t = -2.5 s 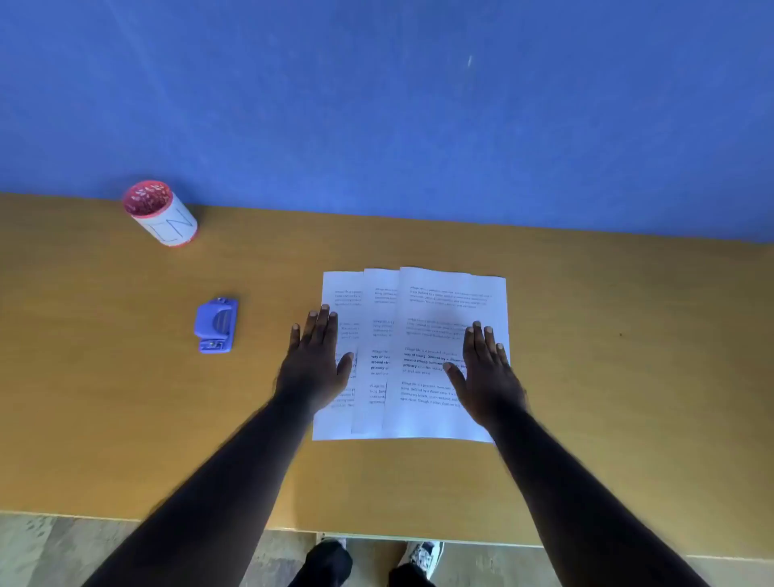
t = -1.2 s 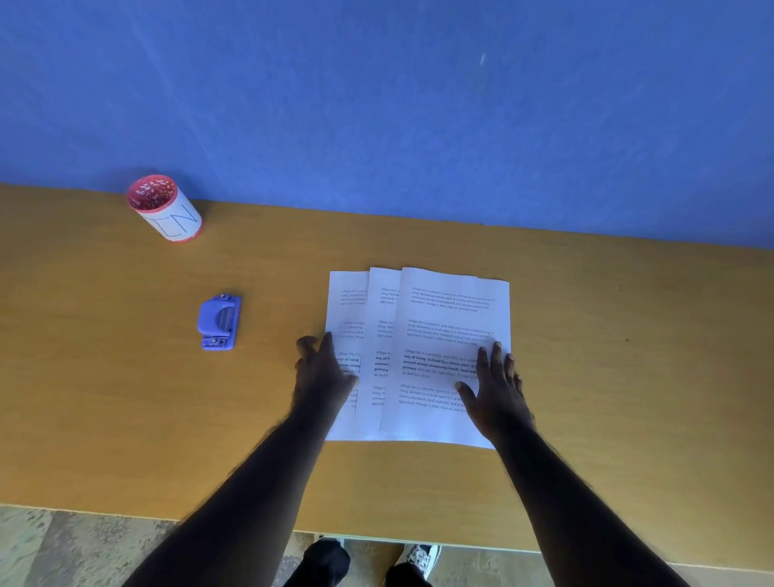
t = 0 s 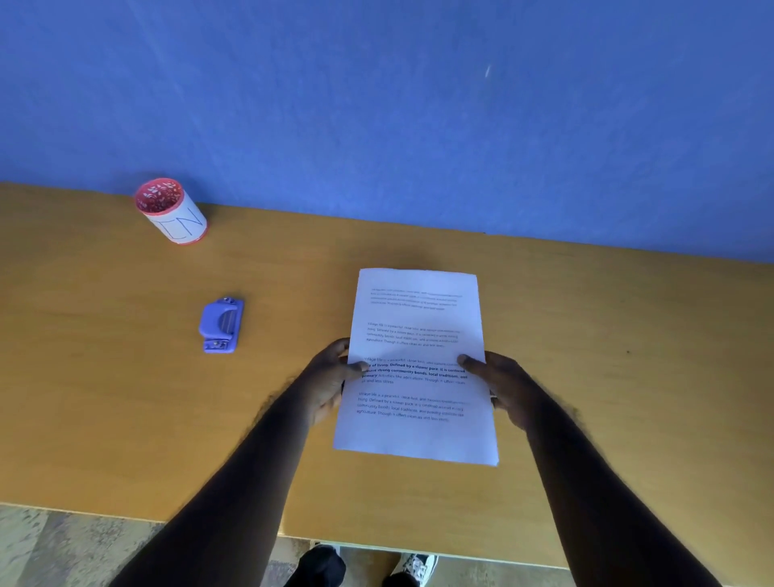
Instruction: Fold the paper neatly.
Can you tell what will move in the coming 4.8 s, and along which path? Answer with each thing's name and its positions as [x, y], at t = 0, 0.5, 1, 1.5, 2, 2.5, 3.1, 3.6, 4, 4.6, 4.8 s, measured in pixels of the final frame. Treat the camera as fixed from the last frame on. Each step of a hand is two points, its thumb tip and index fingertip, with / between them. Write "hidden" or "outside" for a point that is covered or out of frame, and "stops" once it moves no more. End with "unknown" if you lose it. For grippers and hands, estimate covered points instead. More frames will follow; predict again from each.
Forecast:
stack of printed white paper sheets: [417, 364] [422, 303] [434, 308] [433, 307] [406, 283] [424, 311] [414, 322] [411, 312] [436, 308] [423, 305] [422, 313]
left hand: [368, 370]/[369, 350] [380, 313]/[380, 293] [393, 312]/[393, 290] [389, 308]/[393, 295] [374, 300]/[374, 285] [330, 295]/[341, 287] [341, 328]/[340, 315] [345, 315]/[346, 306] [350, 328]/[357, 317] [368, 306]/[374, 290] [370, 313]/[376, 299]
right hand: [459, 360]/[457, 357] [464, 333]/[458, 323] [460, 329]/[467, 304] [458, 333]/[465, 313] [455, 338]/[448, 326] [490, 343]/[485, 333] [475, 352]/[483, 338] [478, 329]/[502, 319] [463, 333]/[459, 317] [459, 330]/[459, 312] [452, 339]/[457, 324]

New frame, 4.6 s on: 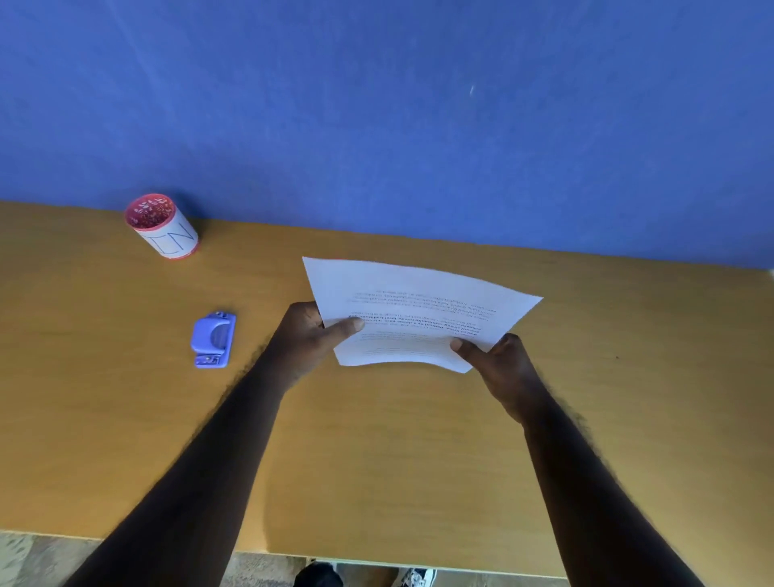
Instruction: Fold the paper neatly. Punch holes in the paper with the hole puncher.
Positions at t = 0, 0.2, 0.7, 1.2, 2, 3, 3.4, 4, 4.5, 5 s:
stack of printed white paper sheets: [415, 317] [413, 324] [390, 301] [409, 322] [393, 346] [398, 330] [394, 348] stops
purple hole puncher: [214, 339] [214, 339] [214, 339] [214, 339] [214, 339] [214, 339] [214, 333] [233, 334] [309, 330] [322, 330]
left hand: [360, 319]/[366, 303] [362, 325]/[368, 312] [348, 309]/[351, 301] [315, 312]/[324, 302] [310, 349]/[310, 342] [363, 405]/[358, 391] [216, 341]/[212, 338] [231, 327]/[230, 332] [306, 326]/[307, 334] [321, 327]/[322, 333]
right hand: [451, 341]/[450, 323] [444, 350]/[448, 334] [460, 332]/[500, 310] [463, 353]/[460, 343] [458, 367]/[460, 355] [435, 340]/[433, 331] [426, 350]/[428, 345] stops

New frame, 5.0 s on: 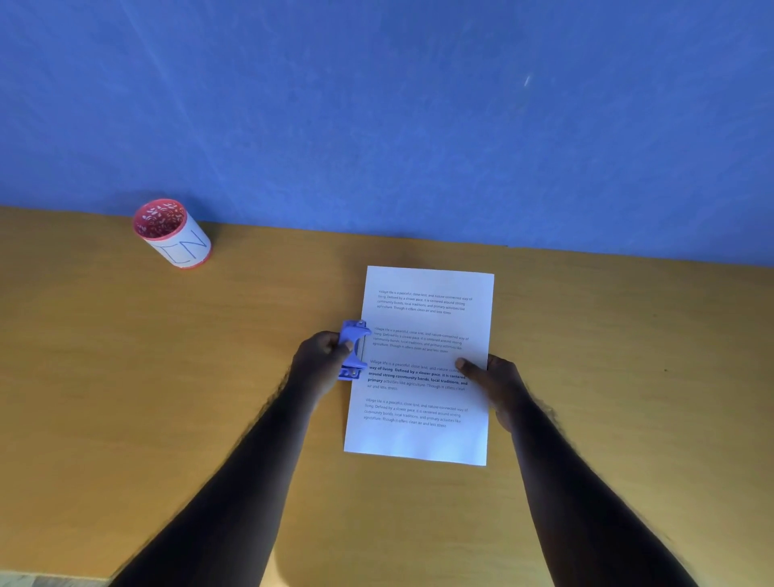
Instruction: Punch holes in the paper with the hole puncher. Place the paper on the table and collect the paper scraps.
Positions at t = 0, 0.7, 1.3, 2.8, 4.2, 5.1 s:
stack of printed white paper sheets: [422, 363] [421, 367] [422, 367] [423, 368] [495, 315] [597, 350]
purple hole puncher: [353, 350] [359, 350] [358, 348] [254, 352] stops
left hand: [349, 343]/[349, 349] [362, 351]/[353, 349] [364, 348]/[357, 349] [239, 343]/[222, 340] [431, 320]/[445, 310] [541, 330]/[532, 308]
right hand: [455, 364]/[457, 361] [455, 364]/[456, 362] [455, 365]/[456, 362] [456, 365]/[457, 361] [531, 341]/[535, 325] [643, 354]/[650, 342]

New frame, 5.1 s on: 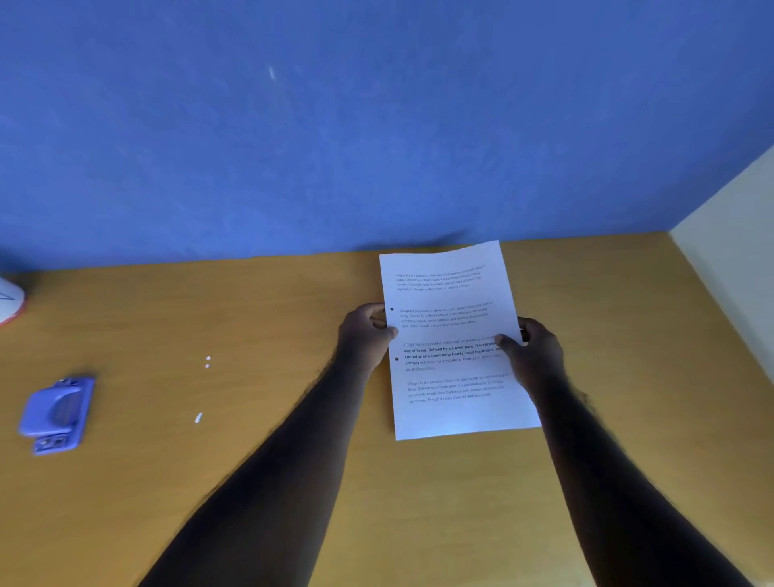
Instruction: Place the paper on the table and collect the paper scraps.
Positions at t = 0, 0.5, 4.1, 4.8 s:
stack of printed white paper sheets: [455, 343] [457, 342] [394, 332] [394, 332]
left hand: [394, 331]/[387, 310] [399, 329]/[393, 294] [185, 417]/[188, 410] outside
right hand: [499, 338]/[507, 325] [494, 340]/[518, 309] [204, 357]/[217, 355] [103, 310]/[105, 320]

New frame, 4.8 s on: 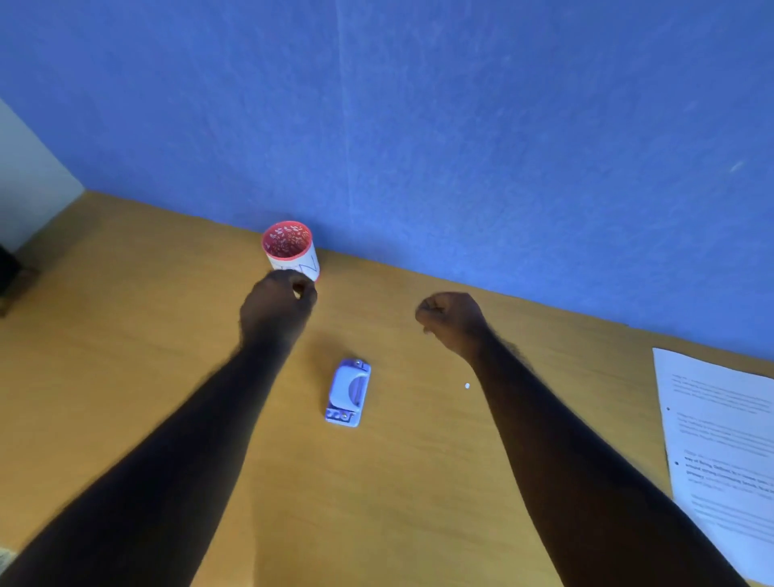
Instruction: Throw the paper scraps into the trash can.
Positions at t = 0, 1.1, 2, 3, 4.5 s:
left hand: [307, 285]/[309, 289] [254, 249]/[262, 231] [286, 368]/[274, 338] stops
right hand: [419, 317]/[422, 327] [335, 236]/[329, 230] [474, 386]/[475, 383] [463, 387]/[474, 379] [294, 229]/[300, 230]

